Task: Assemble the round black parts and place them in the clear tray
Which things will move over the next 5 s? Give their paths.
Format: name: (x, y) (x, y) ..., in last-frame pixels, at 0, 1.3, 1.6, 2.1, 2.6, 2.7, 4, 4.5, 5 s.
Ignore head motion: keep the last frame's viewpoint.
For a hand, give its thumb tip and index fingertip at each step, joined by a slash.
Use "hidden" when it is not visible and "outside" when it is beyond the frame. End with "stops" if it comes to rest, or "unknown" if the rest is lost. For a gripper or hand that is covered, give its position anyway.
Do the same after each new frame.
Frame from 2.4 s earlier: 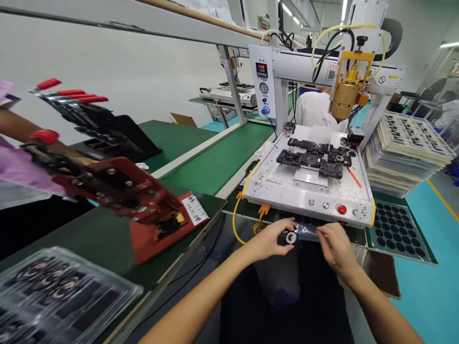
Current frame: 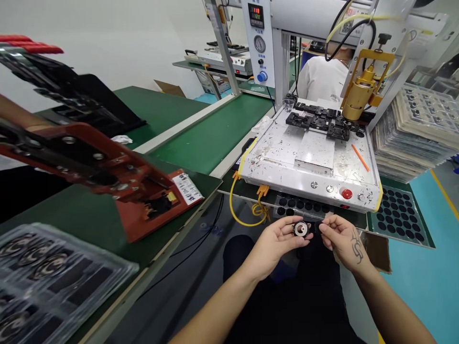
round black part with metal centre: (301, 228) (306, 237) (307, 238) (309, 235) (305, 230) (304, 231) hidden hidden hidden
thin black cover disc: (323, 227) (307, 236) (307, 237) (309, 235) (305, 230) (304, 230) hidden hidden hidden
left hand: (308, 240)/(303, 220) (305, 237)/(310, 224) (306, 239)/(311, 225) (305, 245)/(309, 228) (303, 240)/(298, 219) (303, 240)/(301, 226) outside outside (17, 304)/(2, 316)
right hand: (320, 224)/(323, 227) (313, 233)/(317, 242) (313, 234)/(318, 243) (312, 236)/(321, 243) (309, 230)/(311, 233) (308, 231)/(308, 231) (298, 237)/(294, 224) (291, 238)/(288, 226) (296, 238)/(292, 231)

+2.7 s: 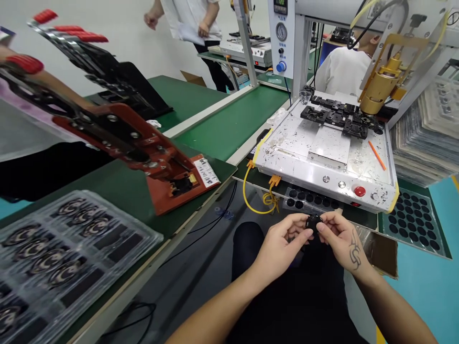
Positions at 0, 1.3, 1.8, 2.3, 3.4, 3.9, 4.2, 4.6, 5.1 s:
round black part with metal centre: (313, 223) outside outside outside hidden hidden hidden hidden hidden
round black part with metal centre: (365, 121) (365, 121) (365, 121) (365, 121) (365, 121) (370, 115) (372, 111) (376, 106) (347, 124)
round black part with metal centre: hidden hidden hidden (47, 258) (423, 171) outside outside (383, 129) (372, 128)
thin black cover disc: (313, 222) outside outside outside hidden hidden hidden hidden hidden
left hand: (312, 231)/(310, 217) outside outside (72, 252)/(62, 259) (354, 138)/(354, 127) (363, 142)/(356, 135) (369, 137)/(360, 133) (377, 117)/(377, 107) (347, 136)/(348, 124)
right hand: (317, 222)/(317, 223) (306, 228)/(303, 216) (299, 229)/(296, 217) (304, 229)/(300, 222) (384, 178)/(387, 167) (440, 184)/(441, 174) (423, 165)/(421, 158) (366, 138)/(369, 133) (361, 138)/(359, 134)

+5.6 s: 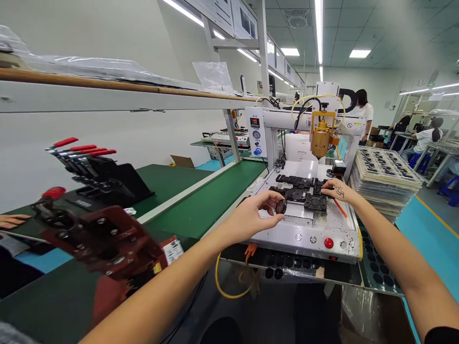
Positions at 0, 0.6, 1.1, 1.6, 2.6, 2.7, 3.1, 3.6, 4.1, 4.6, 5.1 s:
round black part with metal centre: (280, 206) (267, 252) (270, 284) (269, 281) (274, 294) (274, 294) (274, 295) (273, 299) (272, 302) (273, 302) (275, 297)
thin black cover disc: hidden hidden hidden hidden (290, 287) (292, 286) (292, 292) (284, 296) (270, 300) (271, 299) (273, 295)
left hand: (282, 216)/(283, 202) (269, 263)/(270, 250) (273, 296)/(278, 280) (272, 294)/(279, 280) (289, 313)/(284, 288) (286, 309)/(285, 286) (278, 298)/(288, 283) (278, 304)/(289, 287) (280, 307)/(291, 288) (282, 307)/(293, 287) (288, 315)/(293, 289)
right hand: (321, 191)/(323, 192) (350, 243)/(360, 247) (287, 269)/(280, 268) (284, 282)/(278, 280) (307, 288)/(311, 290) (310, 287)/(314, 289) (310, 291)/(318, 304) (303, 293)/(312, 309) (292, 301)/(299, 313) stops

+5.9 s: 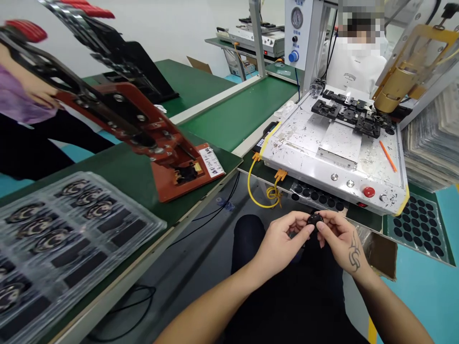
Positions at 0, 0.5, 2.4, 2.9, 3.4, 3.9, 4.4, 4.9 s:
round black part with metal centre: (377, 119) (377, 119) (377, 119) (377, 119) (377, 119) (380, 116) (383, 113) (386, 109)
round black part with metal centre: hidden hidden hidden (242, 201) (359, 194) outside outside (390, 128)

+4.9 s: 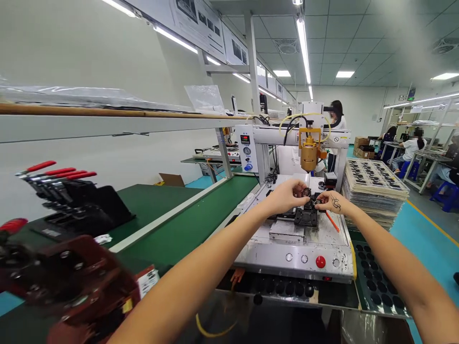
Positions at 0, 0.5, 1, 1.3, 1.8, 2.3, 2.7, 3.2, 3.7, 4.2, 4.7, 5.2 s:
round black part with metal centre: (306, 192) (272, 225) (249, 265) (241, 303) (250, 313) (249, 311) (253, 313) (257, 331) (257, 337) (257, 341) outside outside
round black part with metal centre: (317, 201) (312, 201) (306, 201) stops
thin black cover disc: hidden hidden hidden hidden hidden hidden (283, 317) (291, 321) (293, 334) (286, 337) outside outside
left hand: (308, 199)/(306, 193) (273, 234)/(275, 222) (254, 274)/(257, 254) (246, 314)/(251, 293) (254, 327)/(258, 308) (254, 325)/(258, 308) (259, 328)/(263, 308) outside/(270, 317) (259, 337)/(273, 318) (260, 342)/(274, 320) outside/(278, 322) outside/(281, 322)
right hand: (315, 207)/(317, 202) (313, 205)/(314, 206) (337, 225)/(336, 225) (337, 268)/(345, 269) (265, 299)/(263, 292) (262, 320)/(257, 324) (286, 315)/(283, 318) (290, 317)/(297, 318) (292, 324)/(302, 340) (285, 325)/(296, 343) (277, 337)/outside (278, 338)/outside

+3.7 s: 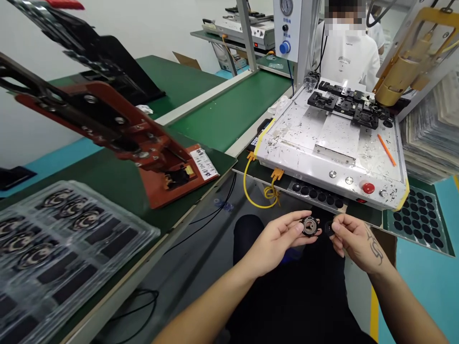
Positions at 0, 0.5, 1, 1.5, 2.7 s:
thin black cover disc: (328, 228) (324, 229) (312, 231) (314, 231) (309, 221)
left hand: (306, 224)/(312, 213) (307, 227)/(314, 216) (312, 232)/(318, 218) (313, 234)/(319, 218) (309, 229)/(310, 222)
right hand: (331, 223)/(334, 233) (327, 223)/(331, 234) (319, 228)/(323, 237) (318, 228)/(324, 237) (312, 224)/(310, 220)

